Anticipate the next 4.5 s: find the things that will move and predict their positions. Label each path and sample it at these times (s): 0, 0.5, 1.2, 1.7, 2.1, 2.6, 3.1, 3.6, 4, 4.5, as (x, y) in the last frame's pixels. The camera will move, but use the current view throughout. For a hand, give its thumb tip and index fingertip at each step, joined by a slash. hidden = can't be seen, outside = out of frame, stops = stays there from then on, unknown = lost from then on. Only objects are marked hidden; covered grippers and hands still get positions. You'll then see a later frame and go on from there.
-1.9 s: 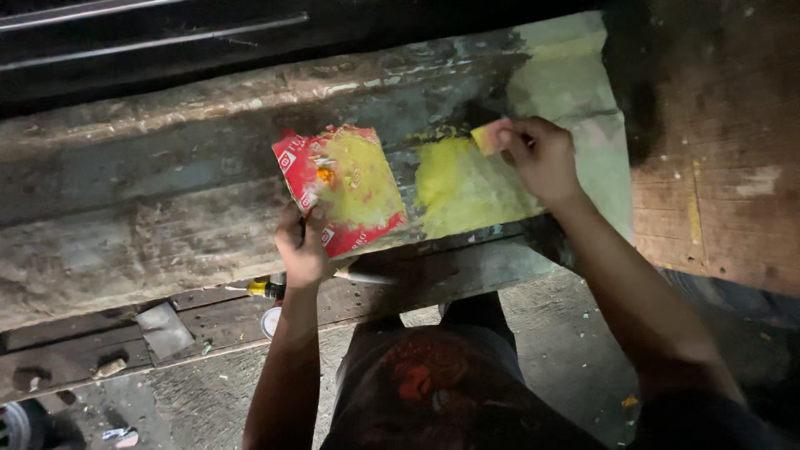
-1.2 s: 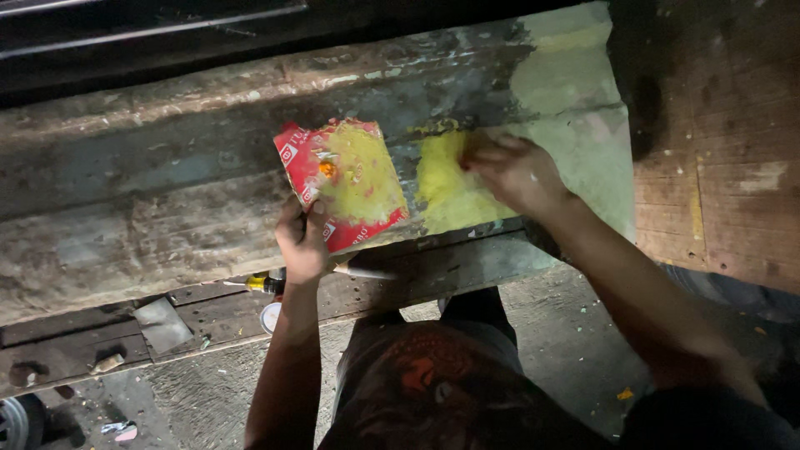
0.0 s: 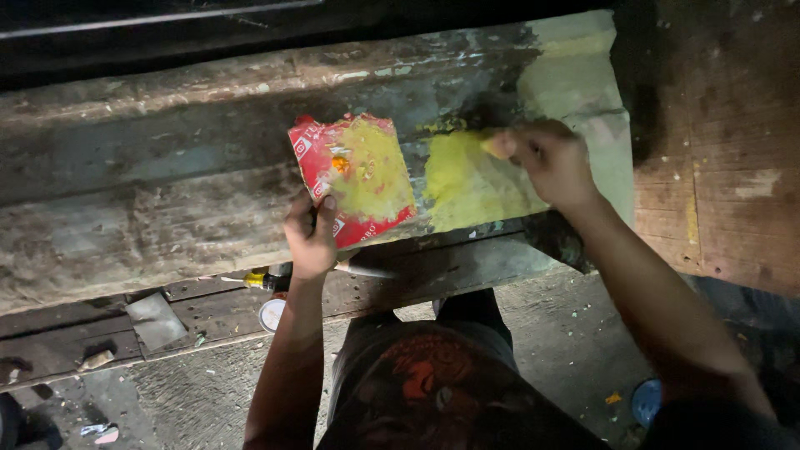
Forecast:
small pink putty spreader: (499, 145) (502, 122) (479, 145) (488, 153) (493, 136) (498, 148) (490, 153) (490, 124) (487, 170) (505, 111)
right hand: (505, 148)/(505, 140) (510, 122)/(507, 115) (491, 133)/(488, 128) (484, 154)/(479, 151) (492, 139)/(490, 136) (490, 159)/(488, 153) (494, 153)/(494, 151) (484, 128)/(481, 121) (487, 183)/(485, 171) (506, 97)/(516, 107)

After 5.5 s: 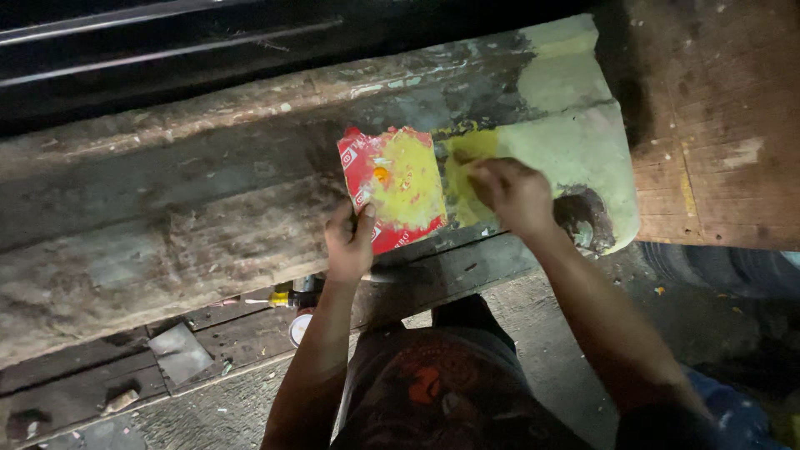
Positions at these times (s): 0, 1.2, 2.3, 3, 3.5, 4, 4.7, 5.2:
red cardboard palette with yellow filler: (394, 189) (384, 188) (380, 186) (382, 182) (380, 183) (379, 184) stops
small pink putty spreader: (472, 167) (519, 127) (489, 155) (500, 178) (527, 135) (505, 170) (494, 136) (512, 126)
left hand: (370, 208)/(372, 208) (361, 210)/(364, 203) (359, 206)/(363, 201) (362, 202)/(365, 198) (359, 204)/(361, 197) (357, 203)/(357, 197) (349, 210)/(348, 200) (353, 205)/(354, 199)
right hand: (485, 170)/(484, 166) (520, 124)/(522, 118) (498, 143)/(501, 150) (503, 179)/(494, 171) (519, 126)/(535, 134) (501, 177)/(493, 167) (501, 136)/(503, 132) (513, 128)/(522, 120)

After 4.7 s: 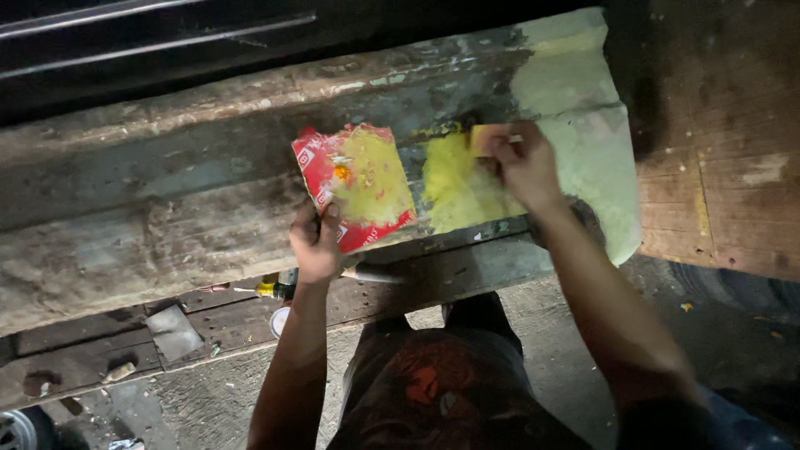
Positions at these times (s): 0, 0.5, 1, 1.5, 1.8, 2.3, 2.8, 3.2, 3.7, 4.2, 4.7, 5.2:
red cardboard palette with yellow filler: (356, 188) (361, 185) (366, 183) stops
small pink putty spreader: (490, 140) (508, 130) (505, 140) (519, 132) (466, 157) (504, 138) (503, 152) (524, 142) (518, 132) (503, 157) (521, 134) (480, 174)
left hand: (333, 210)/(334, 200) (338, 205)/(340, 199) (343, 203)/(345, 197) (345, 202)/(348, 196) (346, 202)/(349, 197) (350, 201)/(352, 197) (352, 199)/(355, 195) (351, 201)/(354, 197) (352, 200)/(356, 195) (354, 196)/(358, 192) (352, 198)/(356, 194) (348, 196)/(352, 194)
right hand: (497, 140)/(500, 136) (509, 132)/(520, 124) (513, 139)/(514, 138) (521, 133)/(530, 128) (465, 160)/(473, 148) (511, 147)/(506, 138) (505, 156)/(508, 149) (529, 127)/(535, 140) (528, 131)/(525, 123) (515, 156)/(512, 153) (528, 122)/(534, 124) (485, 176)/(483, 171)

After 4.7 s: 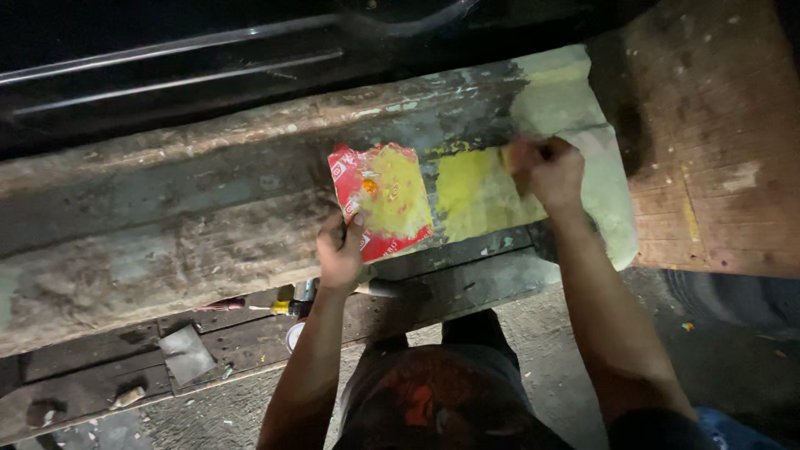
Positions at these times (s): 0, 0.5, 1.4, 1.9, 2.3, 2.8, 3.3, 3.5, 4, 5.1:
red cardboard palette with yellow filler: (381, 201) (377, 201) (369, 203) (370, 202) (375, 202) (366, 204) (368, 206) (367, 204) (382, 192) (409, 225)
small pink putty spreader: (515, 156) (479, 193) (470, 205) (492, 129) (483, 199) (495, 129) (479, 187) (464, 169) (492, 175) (470, 196)
left hand: (359, 218)/(363, 215) (355, 217)/(359, 215) (347, 221)/(349, 219) (346, 221)/(349, 213) (352, 221)/(355, 216) (342, 223)/(344, 218) (346, 226)/(350, 223) (345, 224)/(349, 218) (359, 209)/(363, 203) (379, 247)/(379, 239)
right hand: (520, 145)/(526, 147) (484, 195)/(482, 191) (467, 202)/(471, 202) (489, 121)/(492, 123) (477, 209)/(477, 201) (490, 124)/(494, 124) (484, 193)/(486, 189) (465, 156)/(474, 157) (508, 173)/(510, 169) (479, 194)/(477, 184)

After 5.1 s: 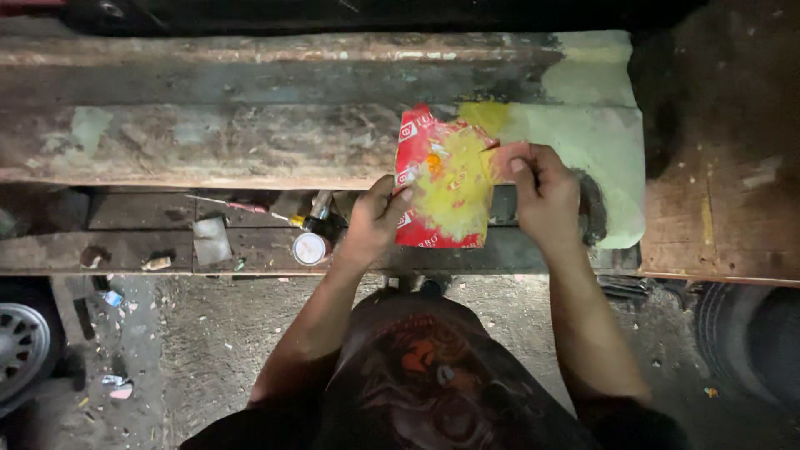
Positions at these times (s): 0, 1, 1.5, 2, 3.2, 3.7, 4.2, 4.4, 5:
red cardboard palette with yellow filler: (444, 180) (431, 171) (446, 180) (434, 186) (412, 201) (407, 214) (395, 214) (400, 203) (406, 175)
small pink putty spreader: (506, 162) (465, 182) (481, 148) (454, 182) (463, 186) (461, 198) (459, 201) (461, 201) (469, 199)
left hand: (412, 193)/(414, 188) (404, 192)/(411, 187) (415, 191)/(417, 196) (405, 192)/(414, 191) (384, 215)/(386, 221) (377, 229)/(382, 230) (359, 225)/(365, 220) (361, 210)/(371, 208) (370, 185)/(378, 184)
right hand: (516, 161)/(516, 153) (472, 183)/(473, 175) (489, 148)/(494, 137) (459, 185)/(459, 175) (474, 186)/(472, 182) (468, 197)/(470, 180) (471, 193)/(468, 175) (474, 195)/(467, 175) (479, 187)/(474, 168)

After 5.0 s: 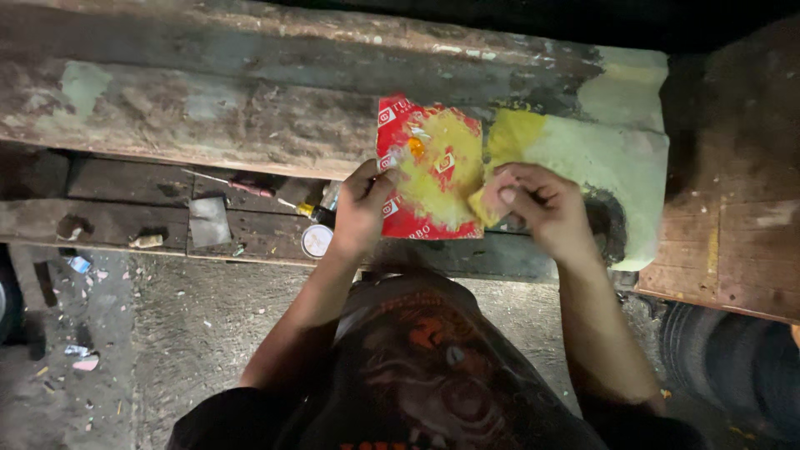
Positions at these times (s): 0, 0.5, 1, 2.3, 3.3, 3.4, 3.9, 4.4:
red cardboard palette with yellow filler: (430, 170) (451, 175) (456, 172) (414, 151) (376, 142) (377, 142) (385, 143) (397, 145)
small pink putty spreader: (492, 201) (506, 157) (479, 177) (538, 186) (501, 176) (505, 160) (509, 164) (510, 186)
left hand: (392, 176)/(399, 176) (420, 182)/(425, 180) (430, 181)/(436, 173) (388, 157)/(392, 153) (349, 155)/(354, 150) (350, 154)/(355, 152) (359, 158)/(363, 156) (374, 161)/(377, 158)
right hand: (505, 191)/(502, 171) (518, 156)/(520, 138) (491, 174)/(491, 161) (544, 192)/(546, 184) (502, 183)/(499, 176) (511, 167)/(512, 160) (516, 162)/(513, 153) (517, 201)/(503, 187)

